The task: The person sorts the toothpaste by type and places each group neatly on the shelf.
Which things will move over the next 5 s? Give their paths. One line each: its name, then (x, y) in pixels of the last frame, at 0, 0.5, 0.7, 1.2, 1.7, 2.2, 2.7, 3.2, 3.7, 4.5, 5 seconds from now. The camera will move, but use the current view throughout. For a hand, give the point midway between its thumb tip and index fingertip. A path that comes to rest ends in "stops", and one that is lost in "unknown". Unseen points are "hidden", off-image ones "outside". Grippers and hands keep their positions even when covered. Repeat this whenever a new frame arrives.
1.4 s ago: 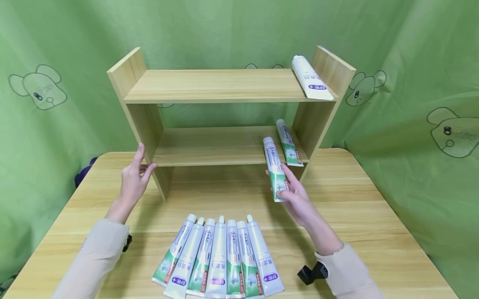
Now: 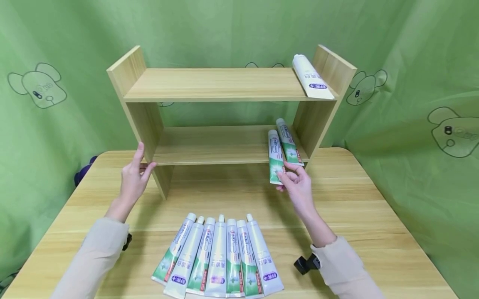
green and white toothpaste tube: (275, 156) (275, 154) (274, 152) (274, 149) (274, 146) stops
right hand: (292, 168) (291, 169) (290, 168) (290, 167) (288, 165) (288, 163) (288, 164) (287, 183) (282, 209) (279, 225) (278, 230)

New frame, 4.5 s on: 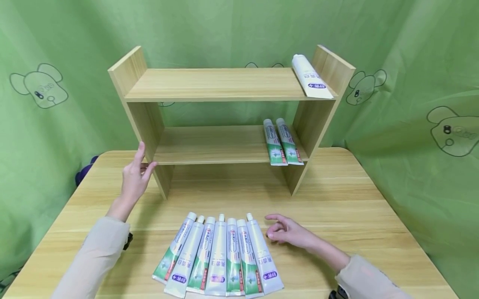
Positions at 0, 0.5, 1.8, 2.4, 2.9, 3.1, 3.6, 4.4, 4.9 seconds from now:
white toothpaste tube with purple logo: (262, 255) (262, 255) (262, 255) (264, 250) (265, 231) (264, 224) (266, 210) (270, 187) (281, 155)
right hand: (278, 224) (278, 229) (271, 238) (272, 234) (275, 219) (277, 213) (283, 211) (292, 199) (300, 171)

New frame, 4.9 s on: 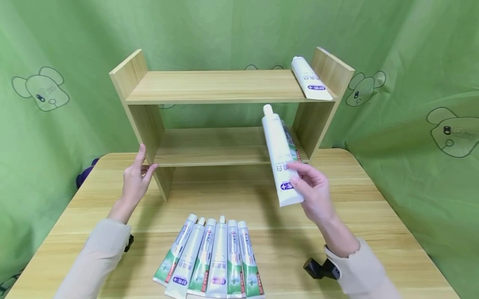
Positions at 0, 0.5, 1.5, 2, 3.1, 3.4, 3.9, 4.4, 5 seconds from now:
white toothpaste tube with purple logo: (281, 156) (291, 123) (289, 95) (285, 86) (283, 80) stops
right hand: (300, 172) (310, 135) (303, 106) (303, 101) (283, 134) (263, 176) (258, 214) (261, 237) (259, 244)

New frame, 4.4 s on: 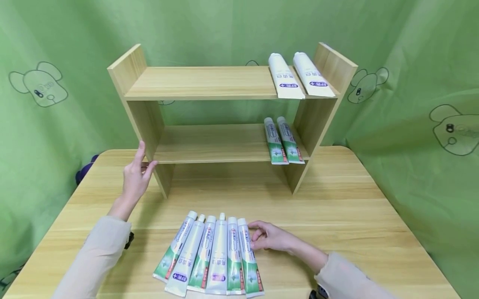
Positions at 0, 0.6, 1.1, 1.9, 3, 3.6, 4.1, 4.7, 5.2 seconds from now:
green and white toothpaste tube: (249, 257) (250, 258) (250, 258) (250, 257) (263, 249) (264, 238) (264, 224) (261, 200) (260, 182)
right hand: (261, 234) (259, 242) (258, 244) (255, 233) (261, 229) (265, 218) (267, 202) (274, 189) (274, 174)

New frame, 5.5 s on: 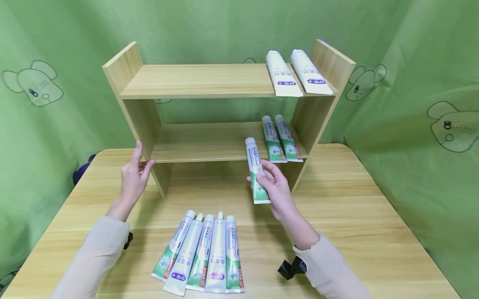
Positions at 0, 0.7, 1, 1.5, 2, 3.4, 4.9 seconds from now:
green and white toothpaste tube: (257, 170) (258, 161) (258, 160) (256, 149) (259, 147) (256, 140) (256, 140)
right hand: (270, 168) (268, 165) (268, 170) (270, 165) (272, 166) (269, 158) (273, 175)

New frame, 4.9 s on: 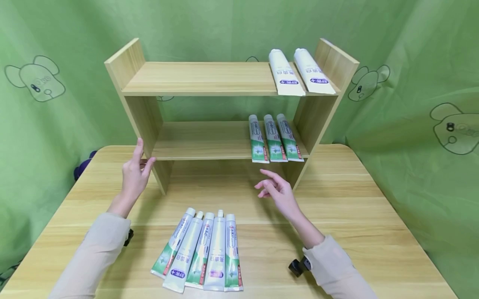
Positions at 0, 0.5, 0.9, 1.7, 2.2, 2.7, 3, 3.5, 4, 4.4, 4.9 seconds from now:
right hand: (274, 175) (279, 176) (290, 178) (325, 156) (327, 148) (323, 147) stops

